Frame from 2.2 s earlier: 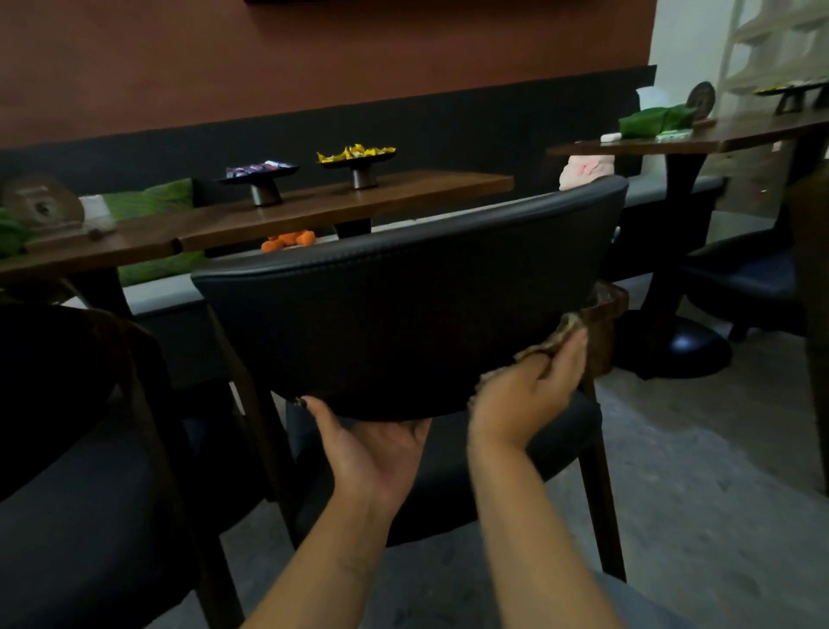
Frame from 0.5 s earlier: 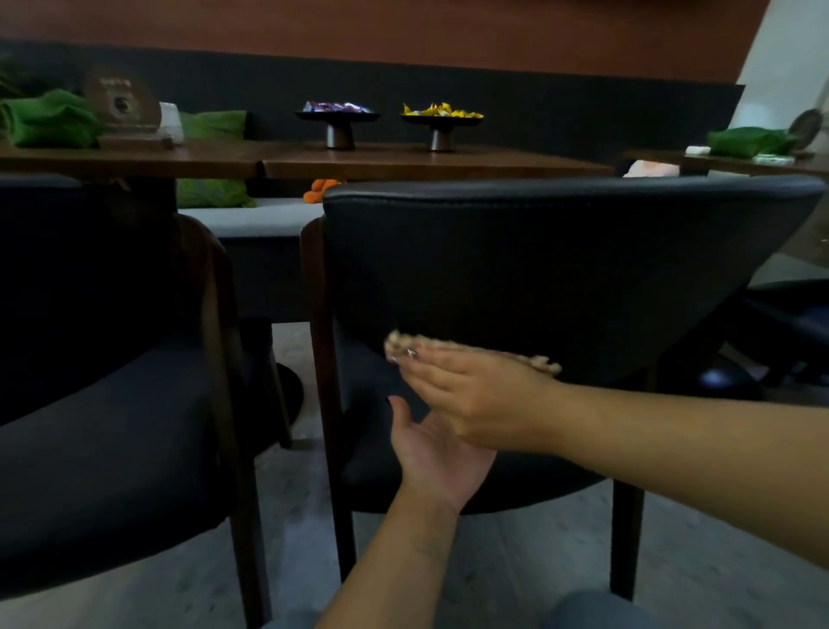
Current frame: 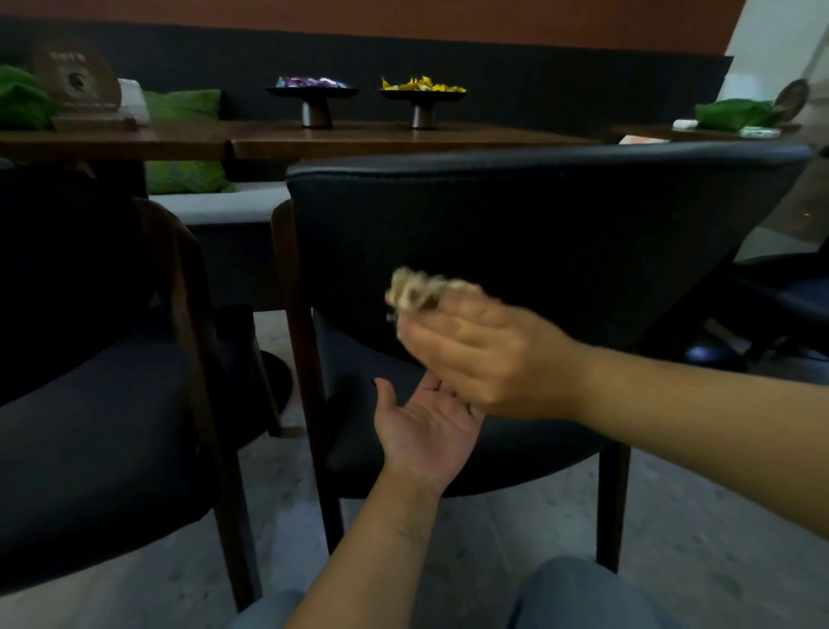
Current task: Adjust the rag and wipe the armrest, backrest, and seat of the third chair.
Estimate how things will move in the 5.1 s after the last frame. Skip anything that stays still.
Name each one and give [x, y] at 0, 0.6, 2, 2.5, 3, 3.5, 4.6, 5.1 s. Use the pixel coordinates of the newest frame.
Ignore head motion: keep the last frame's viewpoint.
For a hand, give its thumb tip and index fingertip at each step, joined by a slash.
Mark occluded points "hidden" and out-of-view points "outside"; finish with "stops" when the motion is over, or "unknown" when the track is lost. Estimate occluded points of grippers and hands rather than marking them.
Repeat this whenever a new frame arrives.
green and beige checkered rag: [425, 291] [451, 291] [454, 488] [492, 515] [513, 539] [505, 524] [490, 544] [534, 505]
left hand: [388, 367]/[460, 348] [412, 365]/[463, 347] [454, 489]/[456, 486] [463, 527]/[458, 479] [484, 545]/[465, 504] [457, 515]/[455, 523] [468, 535]/[469, 509] [488, 455]/[505, 454]
right hand: [437, 341]/[415, 327] [482, 337]/[456, 331] [494, 472]/[503, 467] [511, 492]/[497, 468] [518, 489]/[529, 484] [548, 484]/[549, 476] [496, 512]/[488, 496] [573, 453]/[553, 477]

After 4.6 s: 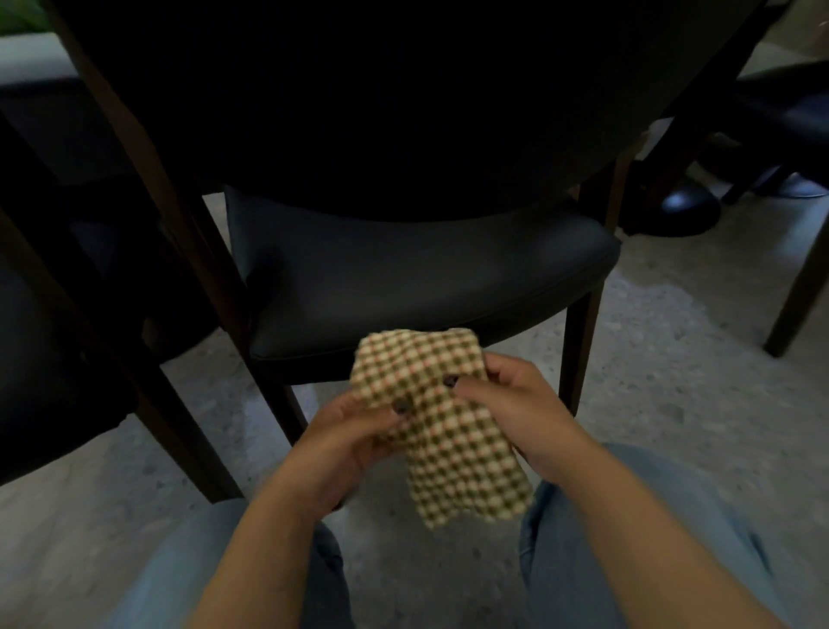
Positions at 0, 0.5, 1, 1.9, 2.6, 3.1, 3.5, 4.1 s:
green and beige checkered rag: [438, 418] [479, 376] outside [673, 131] outside [556, 33] outside outside
left hand: [411, 412]/[415, 384] [427, 324]/[446, 320] [426, 236]/[422, 179] [426, 243]/[436, 177] [371, 250]/[369, 157] [366, 248]/[376, 182] [369, 251]/[367, 167] [368, 252]/[373, 172]
right hand: [445, 384]/[436, 368] [527, 307]/[498, 340] [807, 65]/outside [621, 139]/[624, 115] outside [443, 134]/[510, 55] outside outside

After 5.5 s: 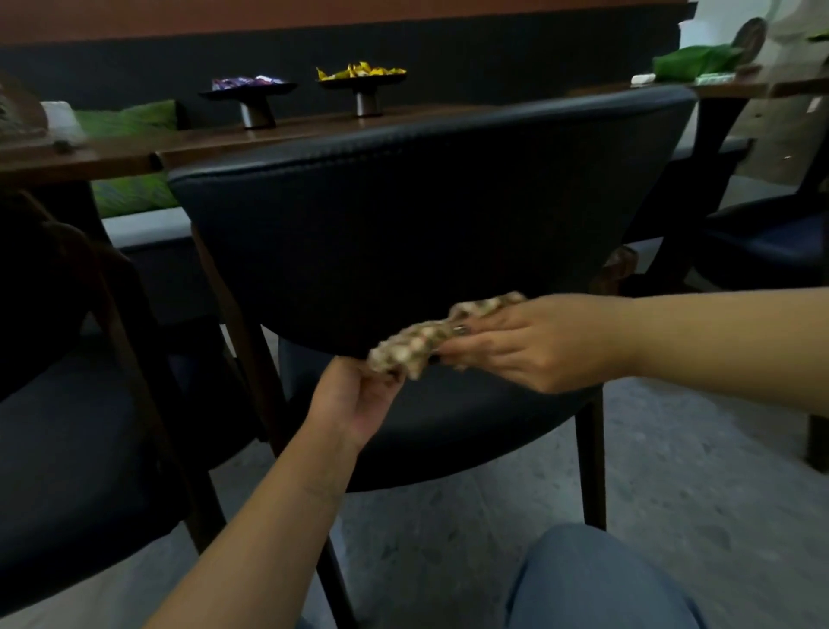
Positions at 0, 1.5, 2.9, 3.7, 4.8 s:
green and beige checkered rag: [430, 337] [384, 396] [532, 369] [548, 425] [316, 429]
left hand: [389, 359]/[391, 324] [284, 476]/[285, 452] [397, 436]/[397, 385] [401, 436]/[397, 383] [261, 505]/[260, 492]
right hand: [510, 332]/[474, 333] [374, 397]/[378, 360] [549, 402]/[527, 375] [519, 445]/[553, 424] [311, 502]/[293, 471]

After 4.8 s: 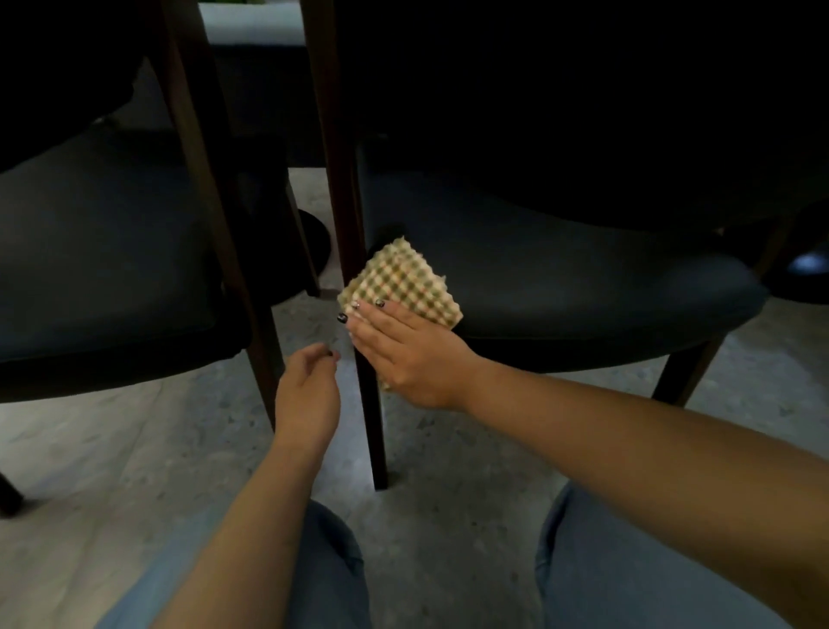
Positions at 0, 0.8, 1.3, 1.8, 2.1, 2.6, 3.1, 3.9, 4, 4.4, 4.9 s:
green and beige checkered rag: [399, 288] [382, 319] [551, 354] outside [699, 336] [699, 367] hidden outside outside outside outside
left hand: [328, 353]/[327, 341] [329, 337]/[339, 316] [474, 326]/[482, 295] [522, 317]/[536, 271] [518, 313]/[533, 269] [548, 281]/[575, 241] unknown
right hand: [384, 363]/[366, 327] [406, 385]/[387, 374] [601, 392]/[582, 388] outside/[817, 303] [641, 344]/[690, 322] [727, 350]/[716, 327] unknown

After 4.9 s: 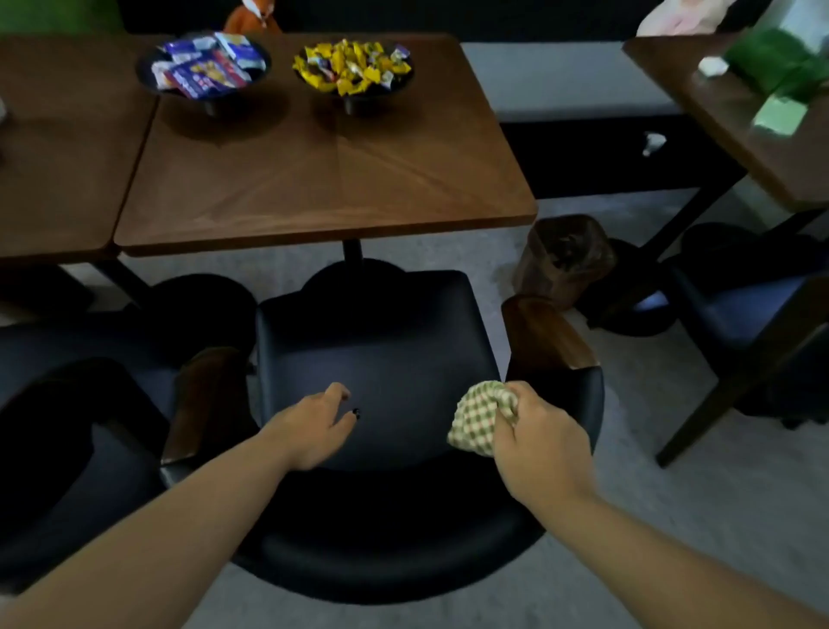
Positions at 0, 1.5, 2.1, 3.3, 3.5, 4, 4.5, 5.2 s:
green and beige checkered rag: [481, 416] [445, 459] [429, 535] [539, 414] [513, 426] [486, 331] [491, 366] [419, 299]
left hand: [355, 411]/[346, 396] [419, 463]/[404, 473] [411, 544]/[399, 566] [483, 389]/[459, 343] [480, 401]/[451, 339] [471, 407]/[453, 338] [471, 407]/[454, 336] [470, 383]/[438, 338]
right hand: [497, 410]/[494, 389] [453, 461]/[455, 449] [450, 545]/[454, 533] [544, 407]/[533, 410] [514, 423]/[506, 424] [482, 326]/[472, 336] [490, 370]/[485, 359] [418, 300]/[425, 309]

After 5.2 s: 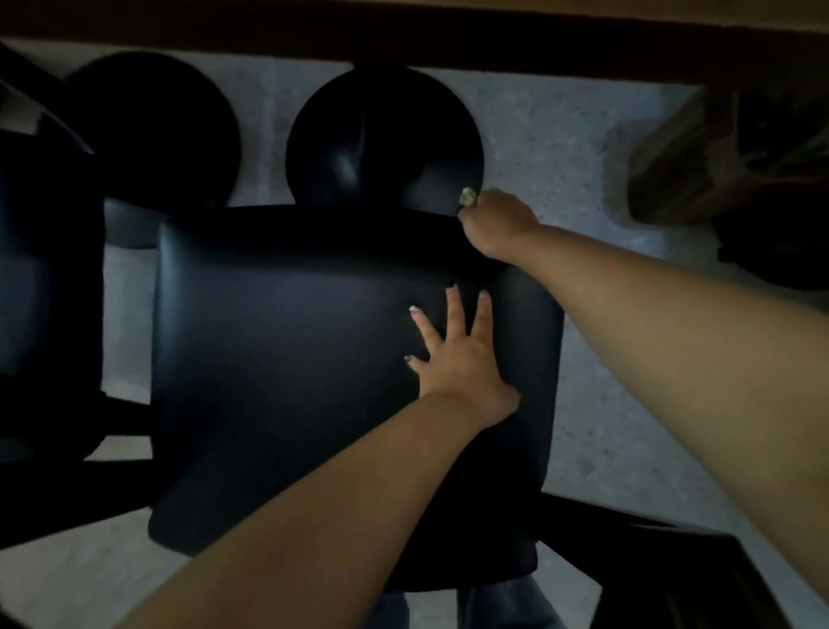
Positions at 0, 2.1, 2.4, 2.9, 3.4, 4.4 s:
green and beige checkered rag: [468, 197] [154, 421] [161, 292] [166, 231] [164, 240] [480, 252]
left hand: [515, 394]/[483, 292] [309, 462]/[251, 375] [310, 463]/[250, 366] [313, 463]/[248, 367] [312, 464]/[250, 369] [315, 474]/[252, 369]
right hand: [464, 203]/[475, 217] [138, 413]/[156, 412] [158, 284]/[157, 281] [167, 271]/[137, 232] [165, 260]/[154, 215] [478, 271]/[484, 231]

